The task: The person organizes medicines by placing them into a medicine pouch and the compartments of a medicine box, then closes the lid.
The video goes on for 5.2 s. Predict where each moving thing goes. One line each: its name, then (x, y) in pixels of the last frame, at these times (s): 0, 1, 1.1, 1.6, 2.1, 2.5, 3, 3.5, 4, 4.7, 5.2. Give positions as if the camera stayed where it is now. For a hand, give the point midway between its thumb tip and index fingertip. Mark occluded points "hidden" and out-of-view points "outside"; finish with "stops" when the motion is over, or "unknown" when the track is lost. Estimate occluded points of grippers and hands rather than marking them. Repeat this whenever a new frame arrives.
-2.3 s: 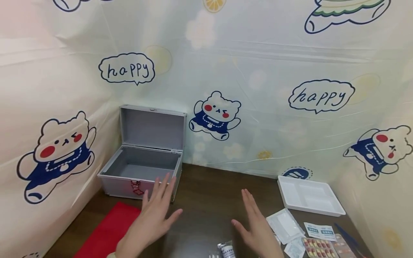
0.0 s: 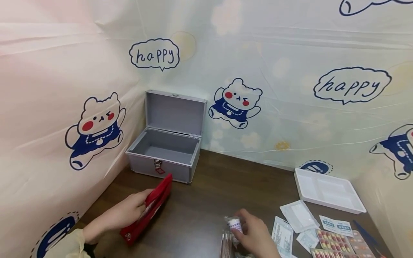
red first aid pouch: (148, 210) (147, 218) (147, 217) (146, 216) (148, 218) (146, 217) (149, 214) (148, 211) (150, 211) (156, 209) (157, 210)
wrapped white bandage roll: (236, 226) (162, 195) (160, 195) (160, 200) (158, 209) (155, 209) (152, 213) (155, 211) stops
small wrapped tape roll: hidden hidden hidden hidden hidden hidden hidden outside outside (244, 257) (240, 236)
left hand: (147, 200) (154, 203) (153, 203) (147, 202) (148, 202) (147, 203) (147, 203) (138, 205) (130, 218) (142, 223) (144, 224)
right hand: (226, 226) (161, 192) (160, 192) (160, 197) (157, 202) (154, 205) (156, 209) (214, 210) (237, 252) outside (234, 233)

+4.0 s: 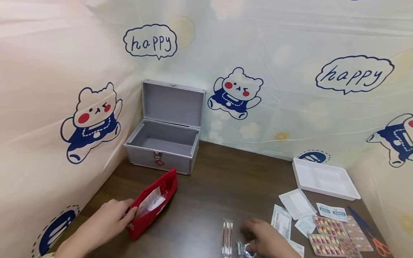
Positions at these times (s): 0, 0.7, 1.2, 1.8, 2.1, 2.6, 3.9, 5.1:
red first aid pouch: (154, 205) (162, 204) (163, 204) (164, 204) (164, 204) (164, 204) (163, 204) (166, 202)
small wrapped tape roll: (246, 249) (245, 245) (242, 226) (222, 202) (215, 195) (197, 185) (176, 189) (177, 188)
left hand: (132, 212) (144, 216) (146, 217) (145, 218) (145, 219) (146, 218) stops
right hand: (238, 241) (243, 248) (236, 223) (220, 202) (213, 195) (194, 185) (171, 184) (221, 222)

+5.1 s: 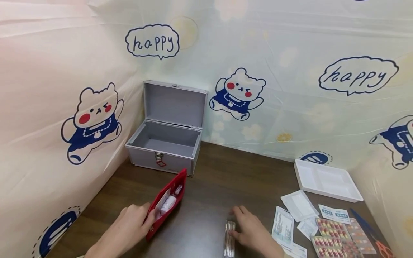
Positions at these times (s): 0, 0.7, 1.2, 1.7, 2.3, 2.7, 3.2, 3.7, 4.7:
clear pack of cotton swabs: (229, 239) (228, 239) (225, 236) (224, 226) (209, 210) (194, 199) (174, 195) (164, 205) (167, 200)
right hand: (223, 224) (219, 230) (219, 240) (214, 229) (199, 214) (183, 202) (167, 195) (160, 200) (147, 227)

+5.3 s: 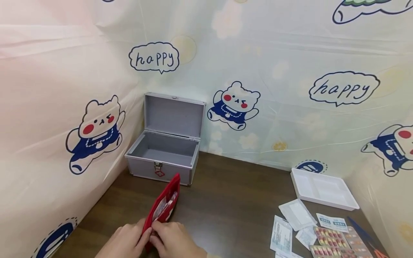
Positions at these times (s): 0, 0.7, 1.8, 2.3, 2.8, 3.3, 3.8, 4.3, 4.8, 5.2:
red first aid pouch: (163, 206) (164, 205) (162, 220) (161, 221) (164, 216) (168, 183) (170, 152) (171, 149) (170, 152) (171, 159)
left hand: (148, 231) (144, 239) unknown
right hand: (142, 239) (147, 235) (180, 192) (176, 193) (179, 193) (190, 176) (189, 151) (180, 151) (176, 158) (184, 160)

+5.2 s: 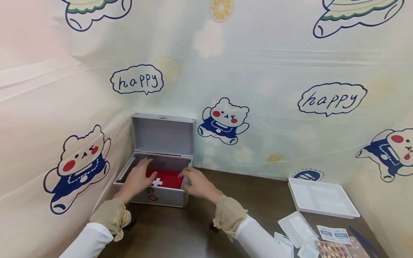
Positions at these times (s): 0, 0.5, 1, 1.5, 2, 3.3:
white compartment tray: (323, 198) (323, 198) (323, 198) (323, 198) (316, 195) (267, 189)
left hand: (148, 166) (195, 185) (257, 201) (282, 192) (288, 192) (236, 186)
right hand: (175, 181) (238, 189) (329, 201) (349, 210) (338, 208) (292, 199)

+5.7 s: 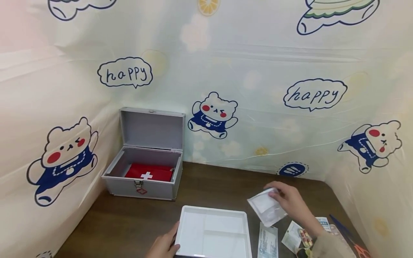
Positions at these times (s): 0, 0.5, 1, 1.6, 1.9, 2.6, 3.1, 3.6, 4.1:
plain white gauze packet: (268, 207) (209, 219) (193, 228) (193, 226) (193, 222) (197, 219) stops
long blue-printed sachet: (268, 242) (268, 242) (268, 242) (268, 242) (268, 242) (268, 242) (266, 241) (268, 231) (261, 212)
left hand: (174, 234) (174, 234) (174, 235) (175, 234) (177, 227) (177, 225) (177, 222) (180, 222) (184, 222)
right hand: (261, 192) (196, 205) (183, 211) (187, 241) (190, 230) (245, 216) (259, 233) (262, 220) (256, 201)

